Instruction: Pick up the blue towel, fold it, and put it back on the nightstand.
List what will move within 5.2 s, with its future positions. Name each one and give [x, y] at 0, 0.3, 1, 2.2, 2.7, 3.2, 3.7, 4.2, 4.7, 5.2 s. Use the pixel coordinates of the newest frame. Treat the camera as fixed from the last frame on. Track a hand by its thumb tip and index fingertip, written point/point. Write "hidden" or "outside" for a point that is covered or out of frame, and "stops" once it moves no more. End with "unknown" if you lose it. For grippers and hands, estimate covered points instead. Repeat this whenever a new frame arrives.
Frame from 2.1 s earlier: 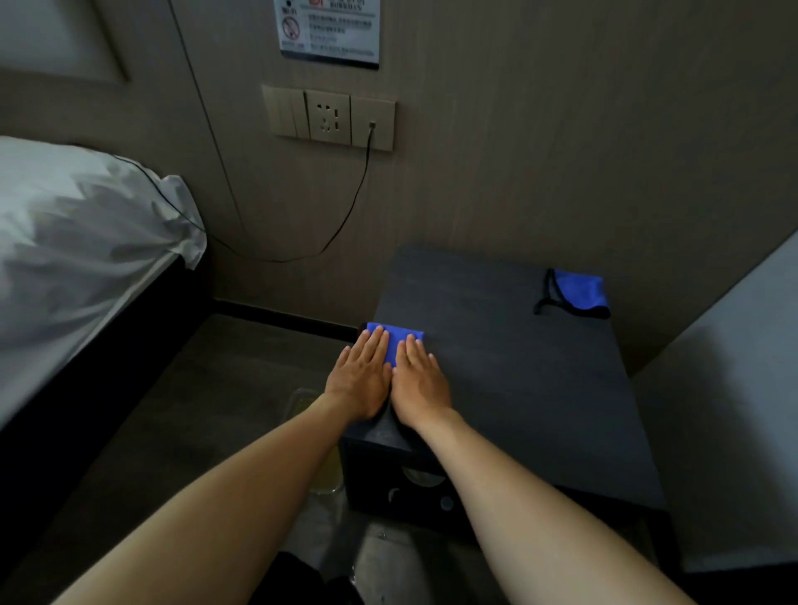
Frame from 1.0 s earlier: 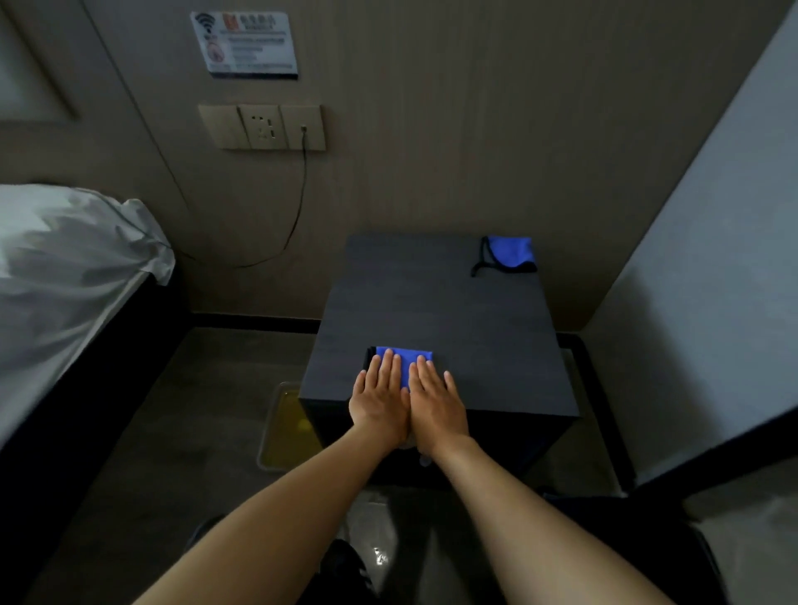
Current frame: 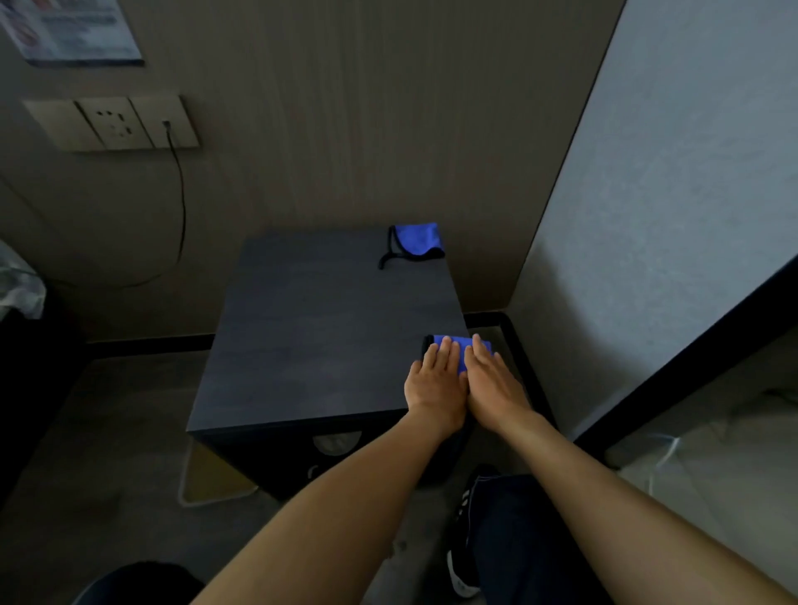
blue and gray towel with black trim: [460, 358] [443, 344] [334, 309] [288, 285] [377, 280] [434, 276] [409, 280] [321, 274] [257, 261] [278, 242]
left hand: [460, 388]/[453, 340] [439, 374]/[434, 325] [327, 321]/[322, 295] [286, 303]/[276, 274] [374, 294]/[366, 268] [429, 287]/[422, 262] [400, 290]/[395, 267] [314, 287]/[309, 266] [252, 272]/[244, 255] [274, 252]/[266, 233]
right hand: [461, 370]/[470, 336] [444, 351]/[452, 323] [333, 319]/[340, 293] [288, 292]/[293, 270] [376, 289]/[382, 266] [431, 288]/[438, 262] [403, 289]/[411, 265] [317, 282]/[325, 261] [255, 269]/[260, 248] [275, 246]/[282, 229]

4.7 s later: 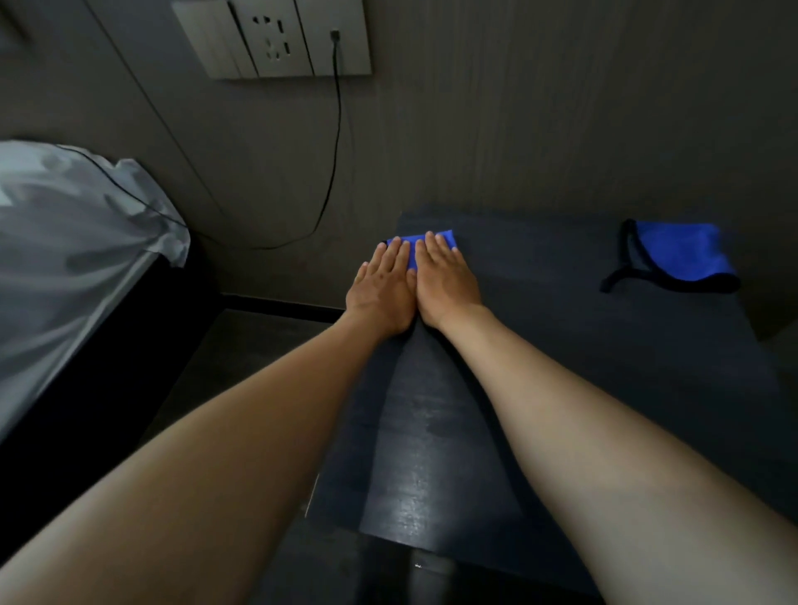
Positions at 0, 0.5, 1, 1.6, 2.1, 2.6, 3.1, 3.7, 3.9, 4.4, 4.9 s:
blue and gray towel with black trim: [419, 252] [449, 227] [539, 240] [616, 260] [620, 263] [635, 267] [684, 256] [644, 244] [602, 245] [563, 249] [559, 258]
blue towel with black trim: [678, 254] [678, 254] [678, 254] [675, 251] [680, 249] [721, 233] [789, 182] [751, 184] [733, 187] [685, 248] [669, 245]
left hand: [411, 268]/[402, 240] [442, 241]/[432, 211] [533, 261]/[527, 223] [618, 276]/[622, 239] [644, 278]/[625, 238] [664, 285]/[667, 246] [721, 270]/[717, 234] [668, 251]/[656, 219] [626, 252]/[615, 221] [586, 256]/[575, 223] [581, 267]/[571, 232]
right hand: [416, 264]/[425, 234] [445, 233]/[456, 207] [537, 253]/[545, 223] [703, 255]/[721, 253] [722, 253]/[720, 243] [766, 212]/[759, 197] outside outside/[792, 142] [785, 157]/[771, 143] [741, 243]/[735, 227] [720, 254]/[700, 224]

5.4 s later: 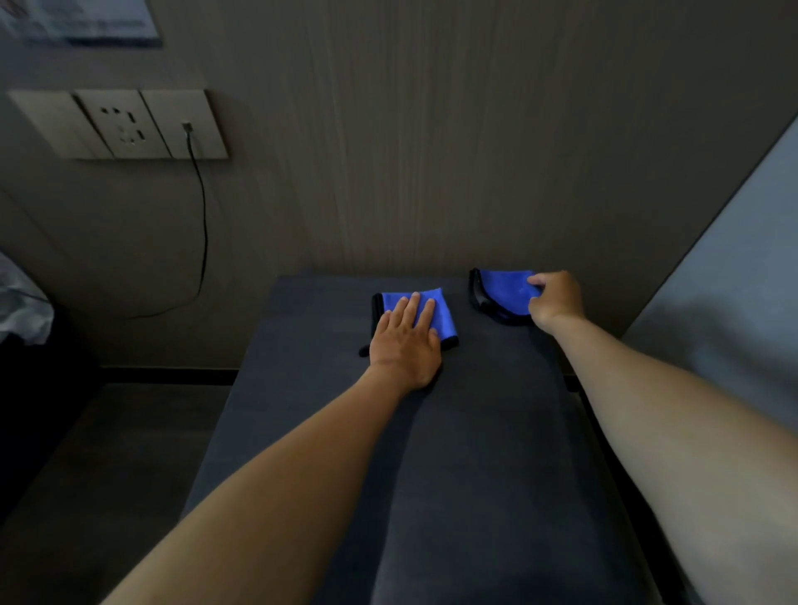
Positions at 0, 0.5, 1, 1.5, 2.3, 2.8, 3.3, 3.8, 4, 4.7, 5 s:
blue and gray towel with black trim: [414, 319] [471, 351] [536, 363] [543, 397] [549, 585] [483, 526] [367, 452] [300, 358] [292, 330] [286, 339] [295, 389]
left hand: [435, 326]/[427, 294] [494, 364]/[485, 325] [573, 407]/[555, 338] [566, 447]/[562, 382] outside/[516, 556] [342, 547]/[320, 482] [281, 525]/[238, 467] [283, 520]/[241, 466] [281, 519]/[240, 461] [283, 518]/[241, 463] [247, 526]/[219, 468]
right hand: [537, 299]/[533, 279] [506, 315]/[516, 284] [544, 347]/[542, 337] [539, 395]/[547, 368] outside/[547, 538] [448, 544]/[471, 478] [333, 472]/[353, 418] [272, 377]/[290, 339] [266, 346]/[281, 314] [263, 353]/[276, 320] [270, 409]/[282, 367]

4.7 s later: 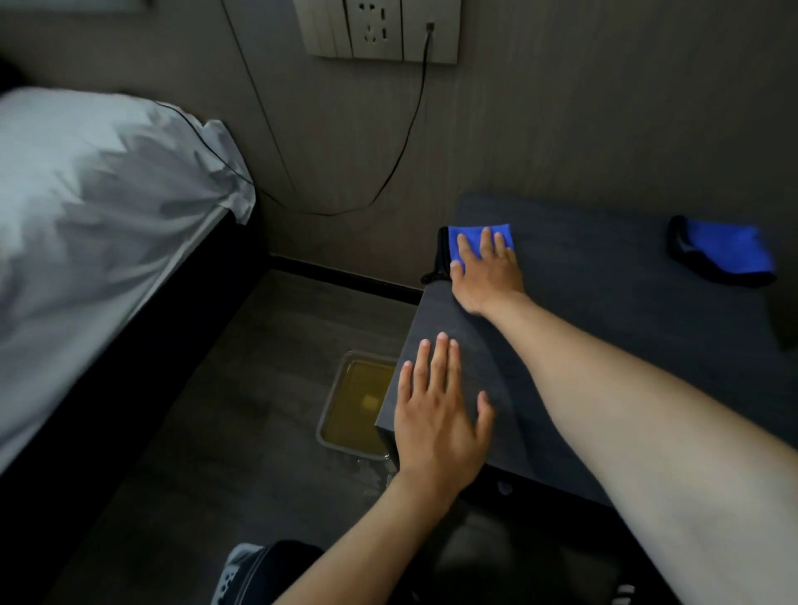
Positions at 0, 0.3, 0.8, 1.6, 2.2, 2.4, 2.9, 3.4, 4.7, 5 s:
blue and gray towel with black trim: [476, 251] [487, 295] [465, 376] [526, 406] [755, 471] [770, 452] [736, 341] [725, 326] [696, 571] [745, 568]
left hand: [484, 391]/[449, 341] [460, 386]/[437, 339] [437, 411]/[419, 361] [500, 424]/[490, 372] [714, 485]/[706, 417] [731, 464]/[720, 399] [706, 348]/[694, 304] [692, 336]/[680, 295] [648, 519]/[635, 507] [690, 504]/[663, 494]
right hand: [457, 258]/[466, 232] [466, 305]/[475, 273] [442, 391]/[453, 350] [504, 422]/[519, 378] [740, 488]/[774, 445] [754, 466]/[785, 424] [718, 351]/[743, 321] [705, 339]/[730, 310] [742, 598]/[747, 570] outside

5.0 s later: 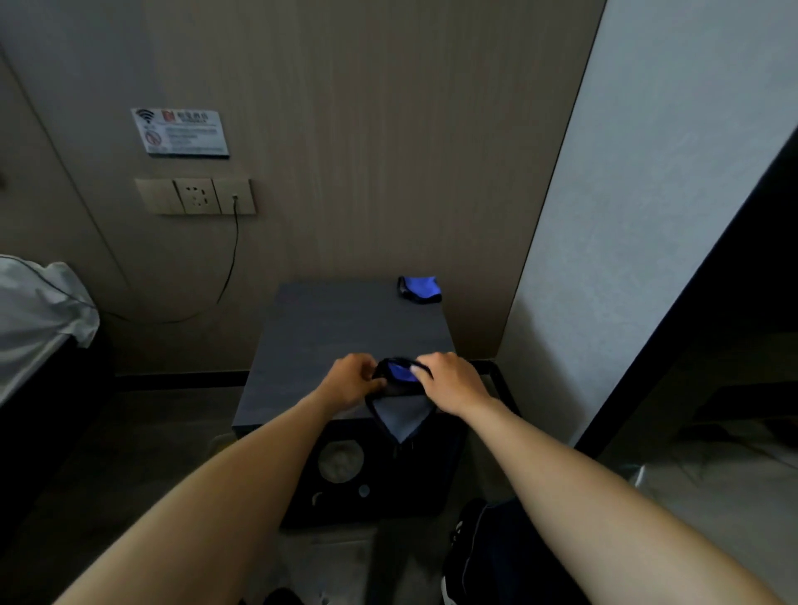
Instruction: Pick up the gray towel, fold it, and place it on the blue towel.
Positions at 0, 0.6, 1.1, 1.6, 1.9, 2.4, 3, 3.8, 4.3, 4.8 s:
blue and gray towel with black trim: [400, 393] [381, 359] [393, 331] [390, 341] [399, 360] [375, 376] [380, 366] [358, 369] [378, 357] [369, 354]
left hand: [383, 382]/[370, 380] [351, 325]/[363, 334] [368, 371]/[364, 358] [366, 340]/[376, 363] [369, 374]/[371, 371] [329, 345]/[316, 334] [328, 359]/[322, 357] [372, 325]/[365, 318] [324, 314]/[346, 354] [357, 331]/[352, 321]
right hand: [412, 365]/[420, 377] [394, 307]/[391, 313] [403, 278]/[396, 289] [425, 285]/[403, 297] [434, 284]/[414, 311] [416, 328]/[423, 327] [430, 337]/[433, 310] [368, 359]/[367, 347] [375, 313]/[375, 313] [386, 342]/[394, 319]

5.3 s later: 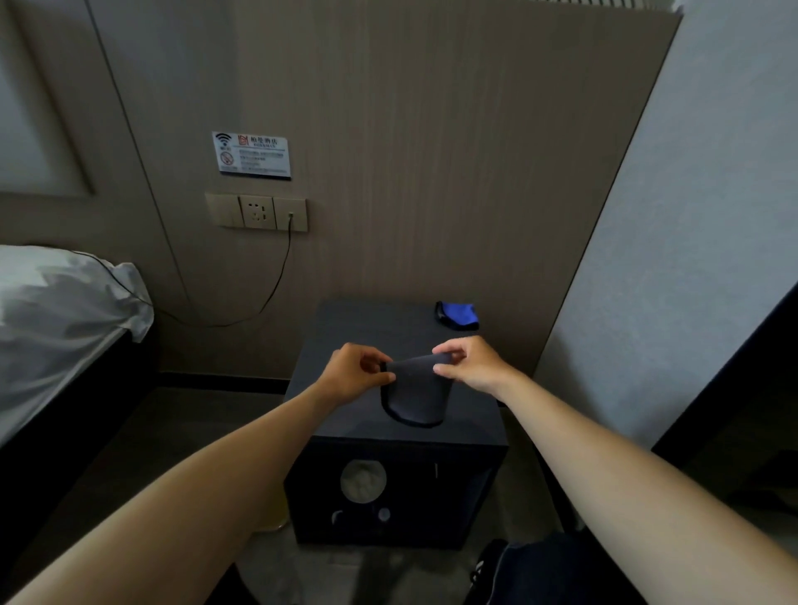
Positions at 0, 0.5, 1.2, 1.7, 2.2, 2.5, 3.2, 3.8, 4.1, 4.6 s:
blue and gray towel with black trim: [418, 389] [423, 386] [451, 369] [461, 346] stops
left hand: [394, 380]/[391, 367] [397, 368]/[390, 375] [431, 364]/[420, 357] [444, 340]/[436, 330] [443, 333]/[439, 325] [435, 312]/[427, 319] [441, 316]/[435, 315] [450, 312]/[438, 318] [445, 314]/[441, 318] [443, 318]/[432, 300]
right hand: [434, 373]/[433, 354] [442, 361]/[442, 371] [466, 360]/[474, 350] [476, 339]/[482, 331] [473, 335]/[478, 331] [475, 319]/[481, 322] [474, 323]/[470, 324] [467, 322]/[472, 313] [466, 322]/[471, 314] [468, 323]/[466, 307]

